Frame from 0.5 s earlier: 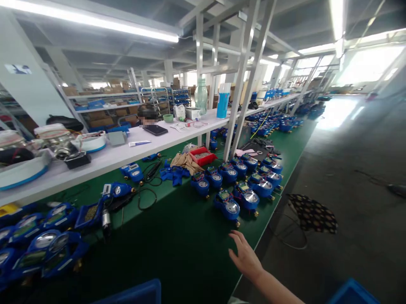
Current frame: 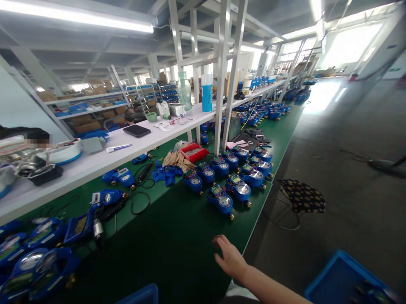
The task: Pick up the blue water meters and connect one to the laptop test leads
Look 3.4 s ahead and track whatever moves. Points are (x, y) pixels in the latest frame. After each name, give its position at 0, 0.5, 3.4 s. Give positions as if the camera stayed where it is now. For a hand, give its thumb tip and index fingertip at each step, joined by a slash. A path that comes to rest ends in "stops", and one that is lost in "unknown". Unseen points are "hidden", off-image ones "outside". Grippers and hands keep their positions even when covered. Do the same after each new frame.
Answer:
blue water meter: hidden (188, 247) (216, 226)
right hand: (219, 256)/(212, 245) (216, 240)/(214, 233) outside

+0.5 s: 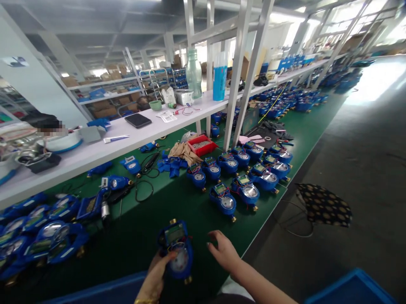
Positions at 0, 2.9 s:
blue water meter: (177, 251) (211, 231)
left hand: (175, 253)/(172, 247) outside
right hand: (211, 242)/(210, 234) outside/(121, 299)

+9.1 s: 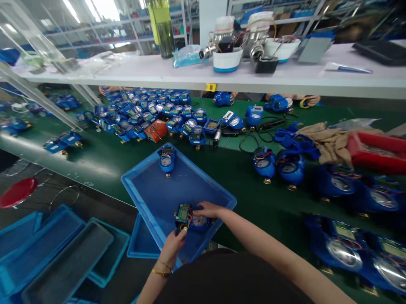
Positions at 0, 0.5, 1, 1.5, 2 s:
blue water meter: (290, 167) (290, 167) (290, 167) (289, 158) (302, 169)
blue water meter: (193, 219) (215, 196) (288, 215) (296, 214) (298, 215)
left hand: (185, 224)/(183, 225) (213, 203)/(205, 195) (293, 217)/(283, 208) (290, 210)/(287, 202) (264, 156)/(253, 155)
right hand: (195, 211)/(196, 206) (222, 198)/(222, 195) (299, 216)/(290, 218) (298, 178)/(294, 163) (320, 188)/(311, 171)

